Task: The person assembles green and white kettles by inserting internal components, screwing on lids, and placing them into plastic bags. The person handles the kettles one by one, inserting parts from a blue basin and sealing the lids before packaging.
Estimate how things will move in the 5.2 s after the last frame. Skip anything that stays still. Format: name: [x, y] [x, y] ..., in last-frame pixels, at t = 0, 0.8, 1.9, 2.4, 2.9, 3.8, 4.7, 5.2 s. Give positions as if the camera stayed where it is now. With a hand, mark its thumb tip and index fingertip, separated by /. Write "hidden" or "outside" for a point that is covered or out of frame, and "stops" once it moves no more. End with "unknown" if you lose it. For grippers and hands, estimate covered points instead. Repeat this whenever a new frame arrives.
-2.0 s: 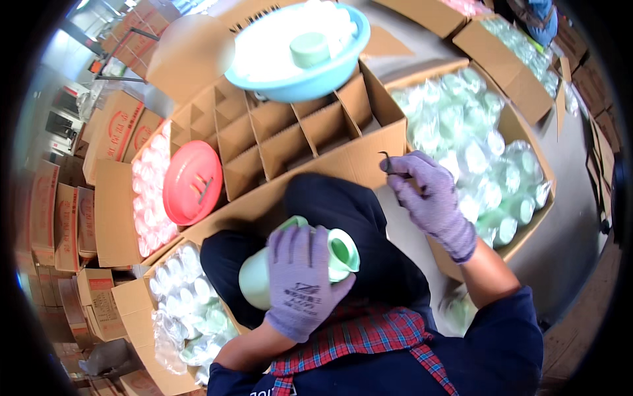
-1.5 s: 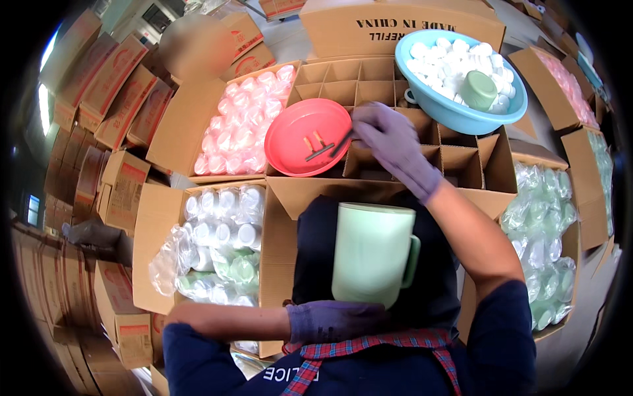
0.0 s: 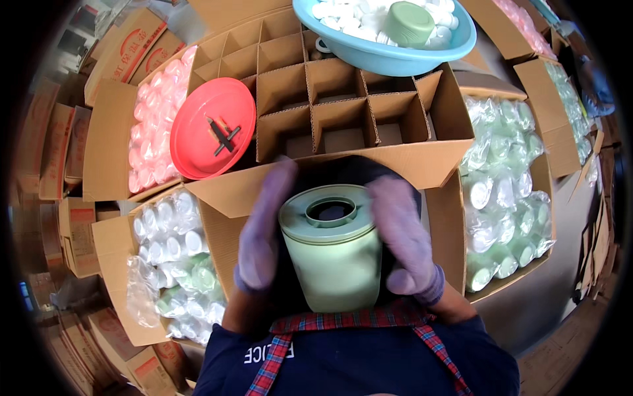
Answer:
green kettle body: [335, 265] [339, 245] stops
green round base cap with black center: [330, 213] [290, 115] [308, 108] [311, 122] [304, 123] stops
black hooked tool: [220, 134] [220, 134] [220, 134] [220, 134] [212, 170] [213, 180] [403, 95] [403, 95]
blue basin of white parts: [386, 28] [386, 28] [386, 28] [317, 3] [214, 36] [209, 51] stops
red shallow dish: [213, 129] [213, 129] [213, 129] [213, 129] [203, 163] [207, 173] [415, 89] [415, 89]
silver glass flask liner: hidden hidden hidden hidden [323, 42] outside [498, 182] [435, 137]
left hand: [315, 257]/[311, 203] [300, 145]/[280, 100] [289, 106]/[286, 88] [313, 129]/[288, 98] [239, 199]/[232, 196] [232, 234]/[227, 222] [403, 204]/[427, 77] [435, 206]/[388, 113]
right hand: [389, 239]/[379, 191] [311, 126]/[321, 91] [453, 41]/[463, 50] [395, 25]/[383, 33] [246, 37]/[254, 40] outside [507, 208]/[546, 136] [509, 189]/[475, 114]

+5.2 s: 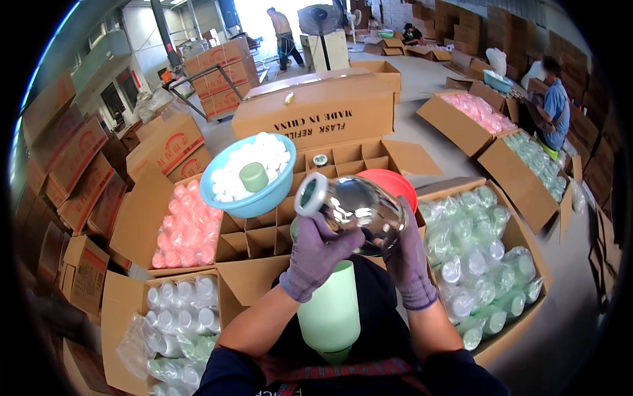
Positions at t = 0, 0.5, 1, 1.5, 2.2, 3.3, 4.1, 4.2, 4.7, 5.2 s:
green kettle body: [329, 312] [352, 320] [386, 330] [412, 330] [356, 301] [317, 309] [325, 312] [326, 312] [329, 308] [325, 306]
green round base cap with black center: [295, 230] [295, 230] [295, 230] [295, 230] [295, 230] [308, 232] [320, 288] [320, 288] [320, 295] [320, 296]
silver glass flask liner: [356, 211] [391, 260] [396, 300] [399, 335] hidden [316, 284] hidden hidden hidden hidden
left hand: [359, 238]/[336, 205] [335, 351]/[314, 293] [337, 364]/[336, 300] [391, 365]/[385, 300] [330, 353]/[305, 316] [316, 262]/[304, 225] [303, 299]/[314, 284] [302, 301]/[314, 286] [309, 307]/[314, 289] [303, 300]/[312, 281]
right hand: [405, 224]/[395, 202] [408, 253]/[391, 220] [416, 341]/[414, 322] [397, 305]/[398, 286] [402, 306]/[398, 283] [316, 221]/[303, 228] [337, 289]/[325, 284] [337, 291]/[325, 285] [338, 295]/[326, 290] [348, 285]/[333, 288]

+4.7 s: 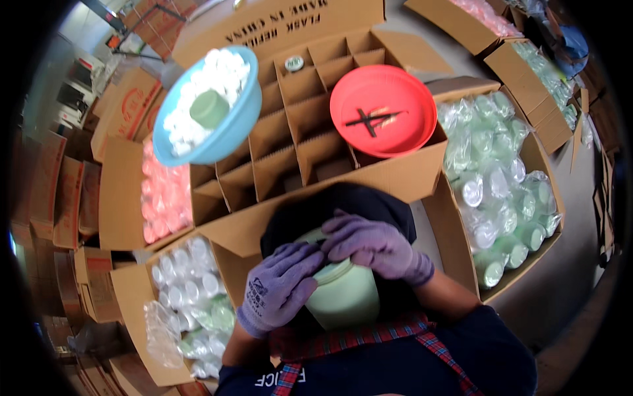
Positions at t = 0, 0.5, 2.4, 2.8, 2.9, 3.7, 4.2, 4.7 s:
green kettle body: [343, 295] [337, 293] [327, 286] [319, 279] [325, 279] [311, 285] [347, 290] [315, 298]
green round base cap with black center: [326, 257] [327, 259] [328, 246] [324, 246] [326, 244] [318, 243] [340, 259] [323, 280]
left hand: [316, 281]/[317, 253] [305, 275]/[314, 238] [331, 293]/[294, 235] [306, 288]/[275, 220] [334, 294]/[284, 220] [293, 248]/[308, 217] [323, 273]/[312, 252] [315, 266]/[327, 244]
right hand: [352, 263]/[334, 256] [363, 244]/[343, 249] [298, 248]/[257, 189] [443, 110]/[376, 57] [388, 147]/[323, 92] [334, 283]/[316, 210] [354, 249]/[323, 235] [321, 290]/[309, 239]

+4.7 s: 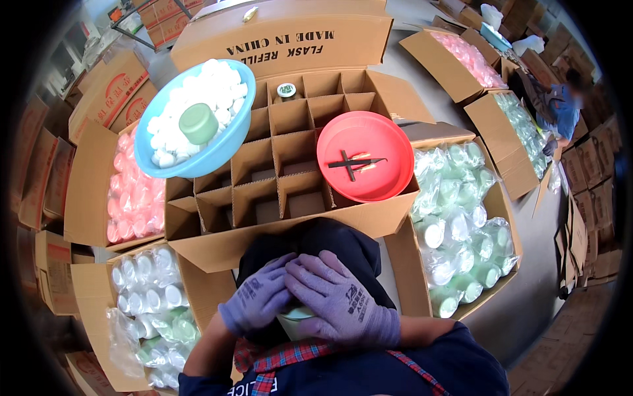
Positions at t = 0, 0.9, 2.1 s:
green kettle body: [295, 327] [311, 330] [314, 335]
green round base cap with black center: [297, 309] [306, 295] [303, 294]
left hand: [290, 296]/[301, 277] [299, 303]/[298, 276] [246, 336]/[250, 256]
right hand: [297, 319]/[289, 273] [314, 307]/[300, 259] [336, 243]/[327, 206]

